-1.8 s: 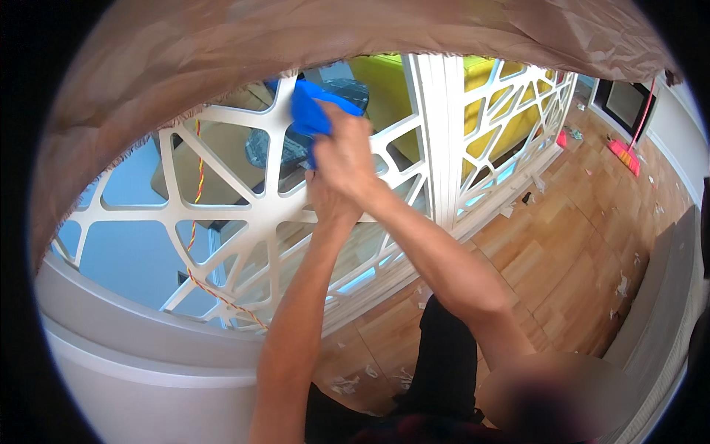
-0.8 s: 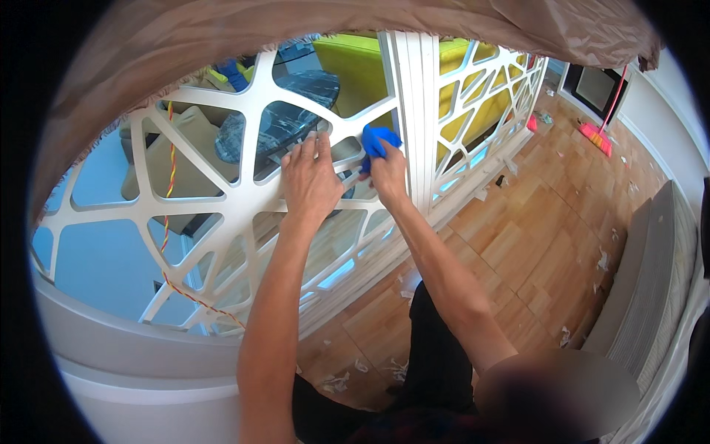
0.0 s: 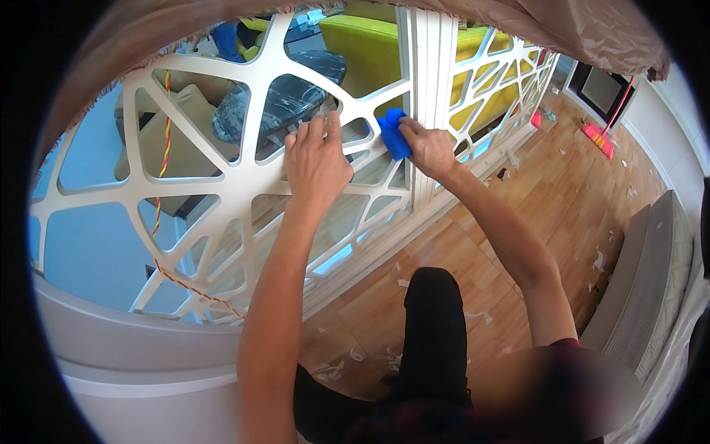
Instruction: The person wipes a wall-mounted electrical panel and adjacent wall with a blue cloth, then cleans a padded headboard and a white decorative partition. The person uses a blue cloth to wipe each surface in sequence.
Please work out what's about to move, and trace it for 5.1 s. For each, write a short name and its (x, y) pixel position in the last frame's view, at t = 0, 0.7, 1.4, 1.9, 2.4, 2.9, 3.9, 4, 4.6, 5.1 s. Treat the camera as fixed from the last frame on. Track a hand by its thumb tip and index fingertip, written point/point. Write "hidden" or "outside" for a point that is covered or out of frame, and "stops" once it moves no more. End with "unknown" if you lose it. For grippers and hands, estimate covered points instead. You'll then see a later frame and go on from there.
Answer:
blue cloth: (394, 133) (390, 111) (347, 138) (355, 139) (348, 168) (351, 156) (325, 174) (336, 171) (347, 177) (304, 201)
left hand: (333, 147)/(331, 113) (336, 145)/(335, 112) (300, 175)/(305, 137) (296, 176)/(302, 140) (296, 175)/(301, 142) (293, 176)/(302, 146) (291, 233)/(285, 207) (287, 234)/(282, 207) (289, 236)/(284, 208) (255, 272)/(256, 260)
right hand: (409, 141)/(399, 126) (388, 135)/(392, 108) (337, 166)/(327, 142) (364, 162)/(352, 134) (345, 199)/(342, 167) (355, 183)/(351, 155) (332, 194)/(319, 171) (353, 187)/(337, 168) (360, 204)/(343, 177) (319, 223)/(301, 198)

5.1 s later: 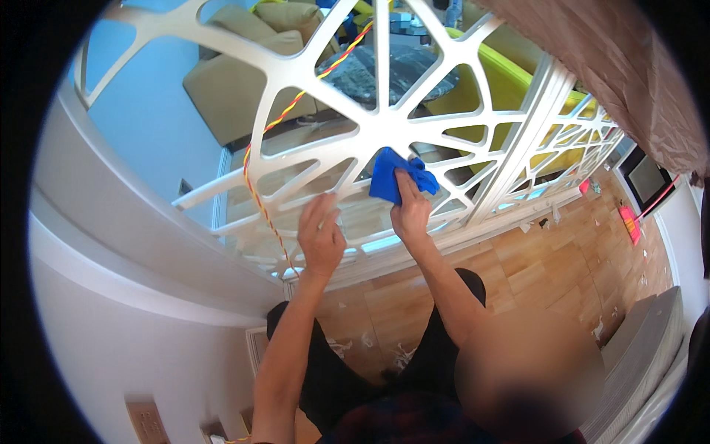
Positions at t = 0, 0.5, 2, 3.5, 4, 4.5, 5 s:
blue cloth: (398, 175) (388, 172) (398, 195) (294, 237) (241, 241) (250, 235) (280, 252)
left hand: (328, 221)/(337, 210) (314, 223)/(312, 200) (316, 220)/(317, 193) (264, 259)/(257, 249) (254, 271)/(250, 266) (256, 272)/(246, 262) (256, 272)/(251, 257)
right hand: (403, 200)/(398, 172) (398, 190)/(388, 171) (420, 212)/(417, 188) (303, 249)/(296, 234) (243, 261)/(236, 249) (258, 246)/(248, 232) (288, 264)/(283, 253)

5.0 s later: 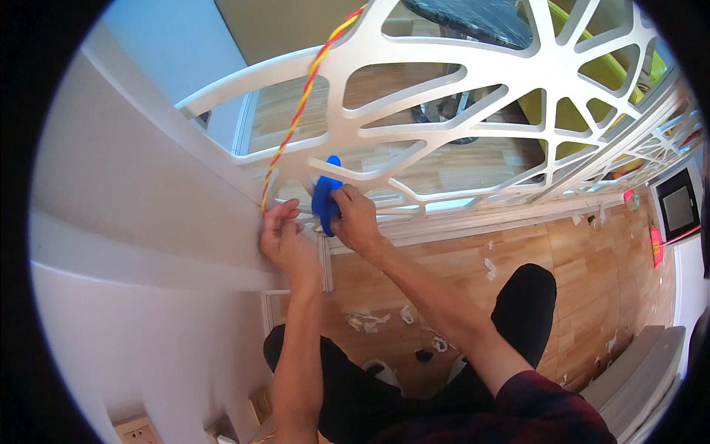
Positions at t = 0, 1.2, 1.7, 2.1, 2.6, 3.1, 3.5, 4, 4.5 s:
blue cloth: (327, 196) (346, 210) (339, 176) (392, 172) (378, 181) (402, 181) (424, 196) (370, 200) (354, 209)
left hand: (293, 222)/(289, 200) (300, 209)/(295, 191) (318, 201)/(321, 188) (335, 200)/(331, 191) (331, 199)/(326, 190) (347, 201)/(337, 189) (348, 200)/(338, 188) (327, 199)/(320, 188) (309, 203)/(303, 194)
right hand: (336, 214)/(332, 199) (368, 230)/(351, 206) (341, 201)/(330, 162) (400, 200)/(382, 172) (379, 219)/(364, 188) (389, 209)/(400, 174) (412, 215)/(419, 192) (351, 220)/(344, 199) (339, 231)/(332, 216)

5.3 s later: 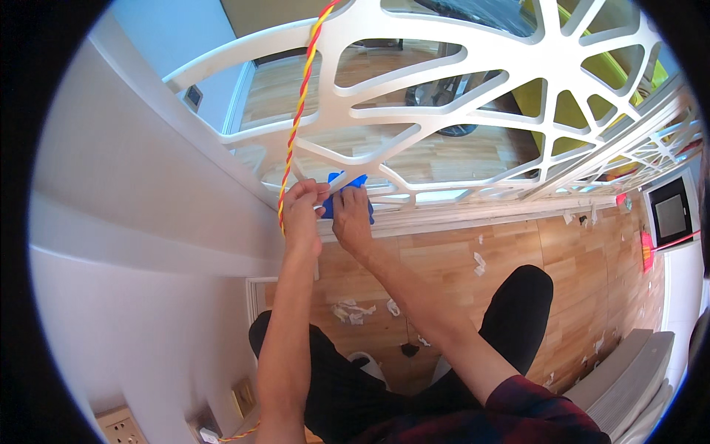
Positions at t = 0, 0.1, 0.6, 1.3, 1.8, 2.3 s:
blue cloth: (347, 193) (348, 193) (350, 196) (368, 192) (339, 215) (316, 183)
left hand: (314, 192)/(314, 182) (316, 190)/(316, 182) (289, 188)/(289, 181) (288, 189)/(287, 182) (268, 196)/(267, 181) (262, 194)/(262, 184)
right hand: (338, 209)/(336, 195) (345, 213)/(343, 196) (344, 223)/(343, 203) (389, 182)/(384, 176) (339, 227)/(341, 202) (315, 214)/(316, 179)

